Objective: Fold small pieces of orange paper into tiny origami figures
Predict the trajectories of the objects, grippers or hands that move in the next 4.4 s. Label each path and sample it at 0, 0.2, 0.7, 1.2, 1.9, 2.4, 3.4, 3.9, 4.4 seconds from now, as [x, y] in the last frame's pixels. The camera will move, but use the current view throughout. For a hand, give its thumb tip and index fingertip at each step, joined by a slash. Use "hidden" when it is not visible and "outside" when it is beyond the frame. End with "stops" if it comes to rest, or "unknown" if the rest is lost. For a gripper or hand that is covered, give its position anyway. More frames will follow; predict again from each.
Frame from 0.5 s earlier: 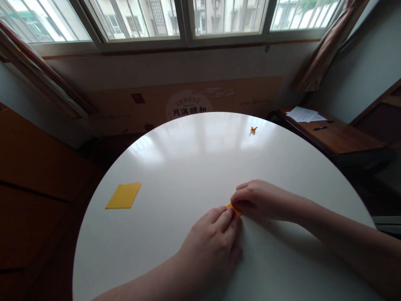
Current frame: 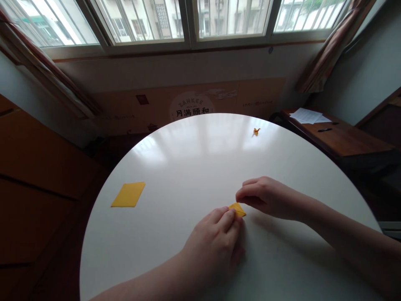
left hand: [243, 249]/[244, 219] [245, 250]/[244, 219] [244, 250]/[245, 219] [243, 250]/[246, 219] [241, 248]/[244, 220] [226, 228]/[234, 225] [230, 237]/[240, 214] [247, 249]/[240, 209] [249, 249]/[240, 209]
right hand: [243, 200]/[240, 208] [247, 210]/[249, 219] [241, 206]/[244, 216] [243, 207]/[245, 217] [248, 202]/[242, 204] [248, 216]/[250, 214] [245, 198]/[240, 198] [244, 205]/[241, 206] [243, 201]/[238, 202]

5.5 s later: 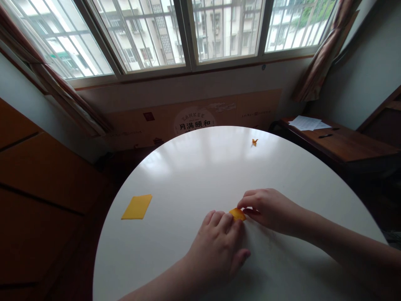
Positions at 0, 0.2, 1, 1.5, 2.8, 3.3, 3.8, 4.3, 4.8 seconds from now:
left hand: [249, 256]/[244, 224] [246, 255]/[242, 219] [232, 231]/[234, 225] [227, 222]/[234, 214] [231, 237]/[248, 222] [233, 237]/[247, 225] [235, 235]/[244, 221] stops
right hand: [245, 211]/[239, 214] [243, 215]/[239, 218] [241, 216]/[236, 217] [241, 216]/[239, 219] [245, 222]/[243, 219] [245, 219]/[244, 219] [244, 217]/[245, 220] [242, 214]/[243, 216] [243, 214]/[243, 216]

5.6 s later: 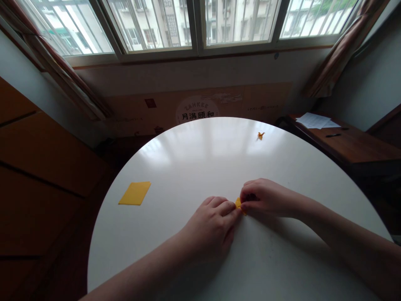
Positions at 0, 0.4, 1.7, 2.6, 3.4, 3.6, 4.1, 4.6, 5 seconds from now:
small folded orange paper: [239, 205] [240, 206] [241, 205] [241, 210] [239, 215] stops
left hand: [235, 229]/[246, 212] [235, 228]/[245, 211] [234, 229]/[244, 210] [251, 270]/[253, 227] [245, 257]/[248, 225] [246, 254]/[243, 219] [243, 252]/[242, 219] stops
right hand: [244, 206]/[244, 208] [245, 206]/[246, 210] [251, 205]/[250, 202] [250, 212]/[243, 213] [244, 214]/[245, 218] [244, 214]/[243, 217] [246, 212]/[240, 217] [246, 212]/[244, 218] [244, 214]/[240, 215]

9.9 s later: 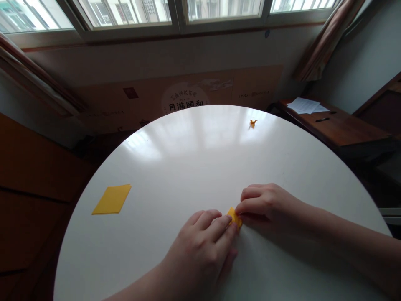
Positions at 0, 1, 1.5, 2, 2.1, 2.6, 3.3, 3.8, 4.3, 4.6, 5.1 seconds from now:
left hand: [235, 248]/[244, 226] [232, 248]/[240, 219] [234, 247]/[240, 220] [235, 248]/[242, 221] [231, 245]/[240, 223] [226, 222]/[233, 223] [226, 222]/[231, 223] [227, 224]/[231, 224] [227, 222]/[230, 223] [226, 224]/[231, 224] [227, 231]/[235, 229]
right hand: [242, 217]/[238, 219] [239, 215]/[235, 217] [238, 212]/[239, 218] [240, 214]/[243, 218] [241, 215]/[240, 218] [240, 217]/[238, 221] [240, 220]/[238, 222] [243, 221]/[242, 228] [240, 225]/[238, 230] [239, 227]/[238, 229] [242, 221]/[236, 225]

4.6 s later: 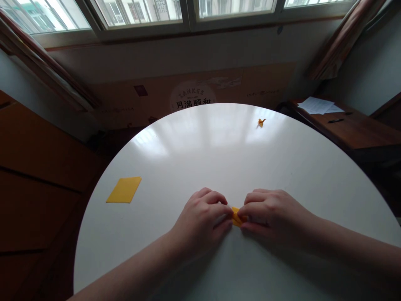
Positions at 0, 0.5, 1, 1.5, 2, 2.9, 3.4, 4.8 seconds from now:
left hand: [230, 219]/[235, 219] [232, 225]/[239, 224] [230, 230]/[237, 228] [227, 230]/[236, 231] [227, 228]/[237, 228] [228, 228]/[235, 228] [228, 228]/[237, 228] [232, 227]/[240, 224]
right hand: [243, 223]/[242, 224] [246, 217]/[240, 220] [243, 220]/[245, 226] [241, 214]/[243, 220] [240, 214]/[241, 220] [241, 213]/[244, 220] [241, 214]/[243, 216] [248, 223]/[245, 230]

